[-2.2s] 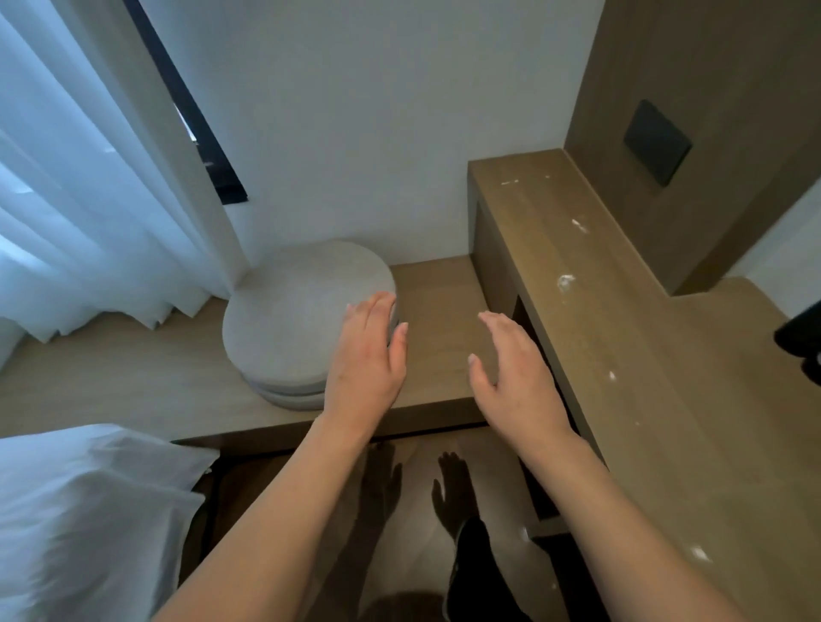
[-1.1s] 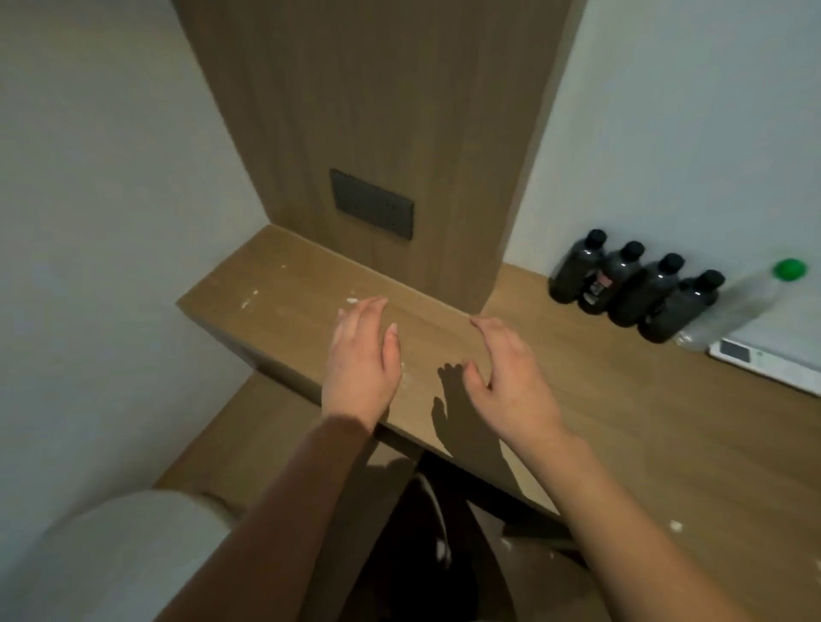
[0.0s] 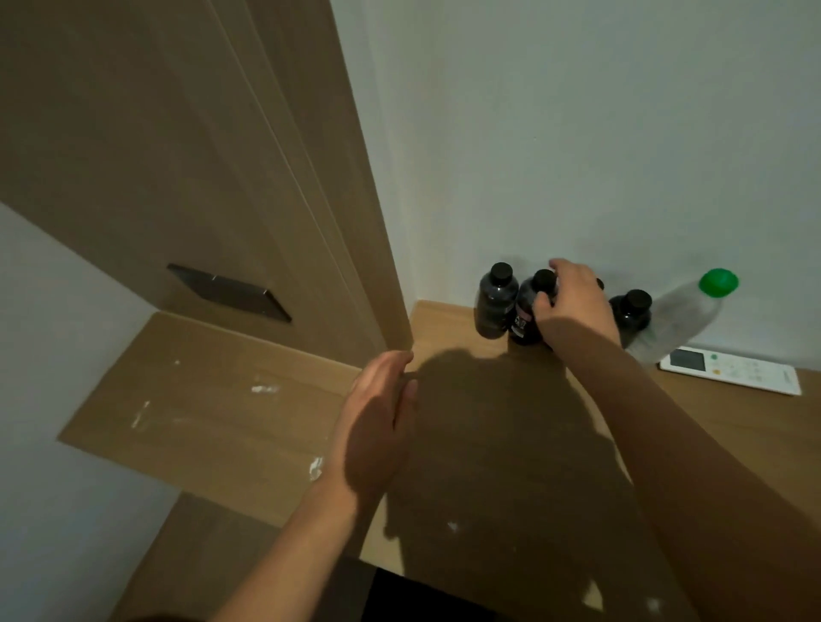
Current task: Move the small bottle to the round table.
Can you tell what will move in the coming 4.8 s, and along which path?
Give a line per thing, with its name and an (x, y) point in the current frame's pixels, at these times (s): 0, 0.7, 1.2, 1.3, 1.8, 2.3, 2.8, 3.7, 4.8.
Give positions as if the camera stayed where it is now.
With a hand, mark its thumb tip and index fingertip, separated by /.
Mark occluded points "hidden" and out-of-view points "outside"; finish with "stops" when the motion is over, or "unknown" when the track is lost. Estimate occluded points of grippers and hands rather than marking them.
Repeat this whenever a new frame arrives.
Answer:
small dark bottle: (495, 303) (495, 305) (492, 306) (495, 299) (543, 344) (743, 505) outside hidden hidden
small dark bottle: (530, 309) (532, 362) (551, 385) (556, 382) (585, 413) outside outside hidden hidden
left hand: (412, 377)/(410, 352) (503, 270)/(494, 246) (504, 279)/(490, 279) (506, 273)/(496, 272) (557, 312)/(545, 314) outside unknown
right hand: (543, 292)/(551, 262) (534, 340)/(552, 328) (559, 366)/(577, 354) (561, 362)/(580, 352) (605, 395)/(619, 394) outside unknown

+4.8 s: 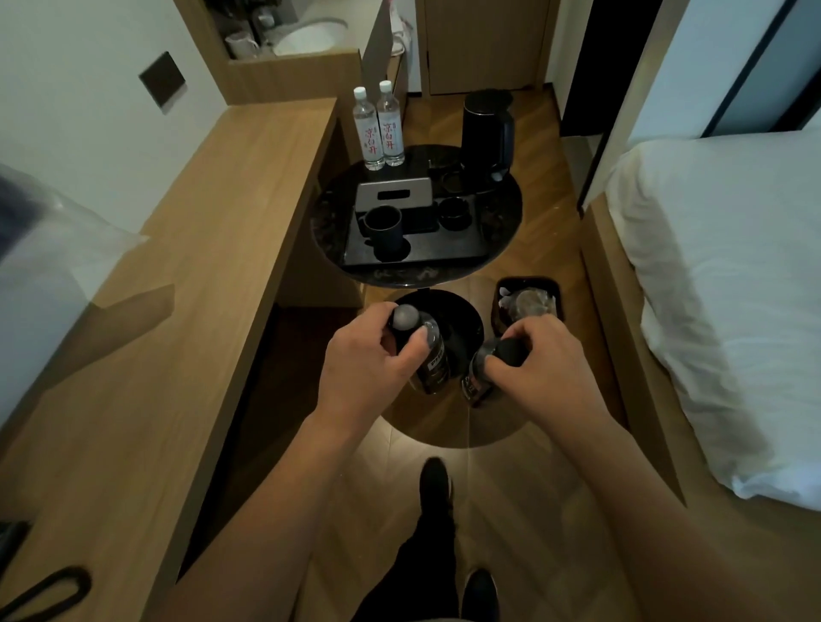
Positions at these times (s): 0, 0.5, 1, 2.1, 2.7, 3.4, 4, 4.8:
small dark bottle: (425, 349) (378, 181) (370, 83) (360, 134) (359, 138) (359, 138) hidden hidden
small dark bottle: (488, 372) (422, 180) (418, 76) (376, 113) (368, 102) (358, 95) hidden hidden
left hand: (422, 328)/(412, 316) (377, 167)/(369, 165) (364, 74)/(357, 74) (361, 125)/(354, 125) (348, 123)/(332, 114) (269, 181)/(249, 178) (150, 486)/(107, 513) unknown
right hand: (483, 358)/(500, 343) (430, 188)/(442, 175) (426, 85)/(431, 74) (377, 130)/(377, 124) (372, 119)/(374, 107) (297, 163)/(283, 146) (176, 402)/(118, 403) unknown

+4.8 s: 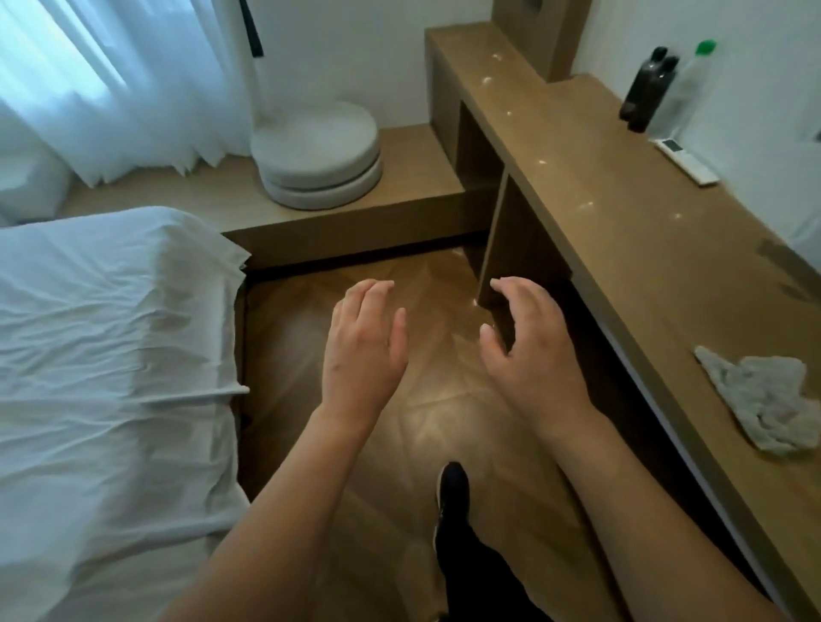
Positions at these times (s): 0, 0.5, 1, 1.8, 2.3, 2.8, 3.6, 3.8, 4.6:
small dark bottle: (653, 95) (653, 95) (653, 95) (653, 95) (653, 95) (653, 95) (653, 95) (650, 96) (628, 127)
left hand: (399, 311)/(389, 286) (354, 151)/(346, 136) (311, 66)/(305, 54) outside outside outside outside outside (651, 57)/(662, 58)
right hand: (482, 327)/(489, 283) (423, 156)/(422, 123) (360, 72)/(362, 49) outside outside (490, 2)/outside (598, 24)/(622, 16) (636, 38)/(660, 32) (630, 67)/(639, 68)

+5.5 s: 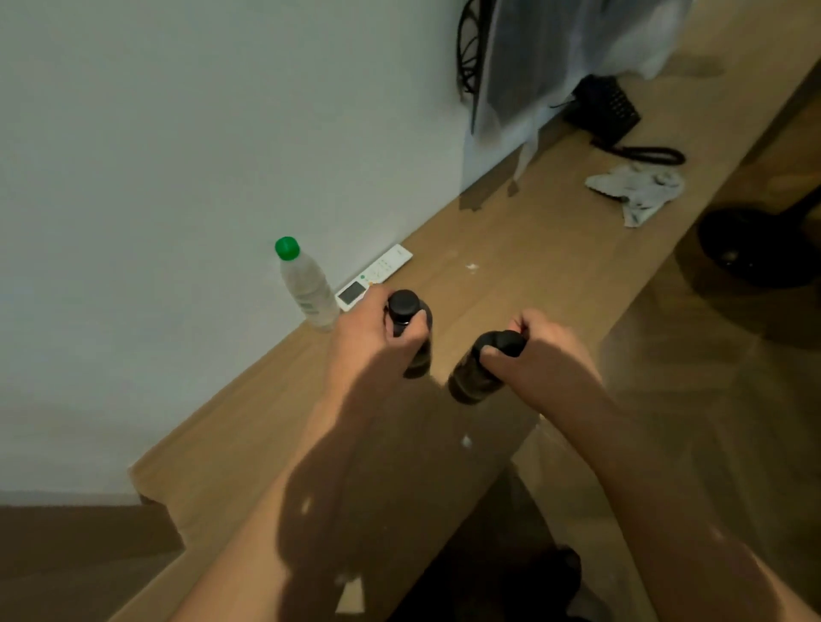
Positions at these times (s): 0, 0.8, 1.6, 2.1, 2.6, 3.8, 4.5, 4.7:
small dark bottle: (413, 333) outside outside outside outside outside outside outside
small dark bottle: (481, 368) outside outside outside outside outside outside outside
left hand: (423, 311)/(410, 302) outside outside outside outside outside outside outside
right hand: (483, 348)/(509, 347) outside outside outside outside outside outside outside

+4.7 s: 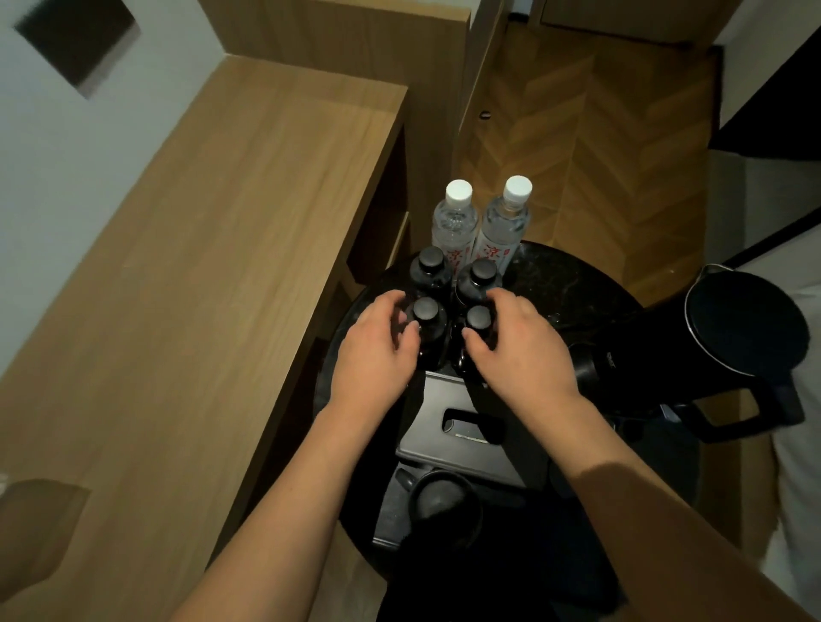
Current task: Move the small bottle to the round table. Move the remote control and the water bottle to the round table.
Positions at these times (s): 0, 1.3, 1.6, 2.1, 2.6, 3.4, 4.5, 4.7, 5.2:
right hand: (466, 330)/(487, 294) outside unknown

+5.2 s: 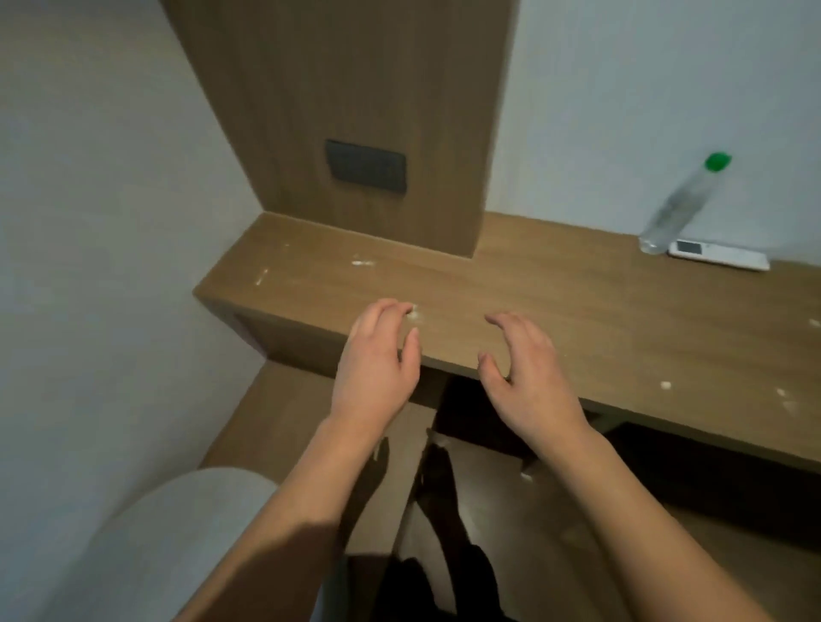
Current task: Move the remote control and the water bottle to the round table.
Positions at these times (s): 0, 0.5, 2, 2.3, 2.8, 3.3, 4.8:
clear water bottle with green cap: (681, 207) (681, 207) (685, 207) (691, 213) (702, 207) (815, 277) outside
white remote control: (718, 254) (718, 254) (721, 259) (711, 272) (758, 267) outside hidden
left hand: (414, 329)/(408, 302) (617, 312)/(614, 286) (740, 170)/(713, 167) (743, 177)/(723, 174) (759, 165)/(742, 158) outside unknown
right hand: (478, 352)/(483, 309) (704, 355)/(717, 317) (730, 262)/(738, 243) (718, 270)/(722, 255) (752, 245)/(772, 251) outside unknown

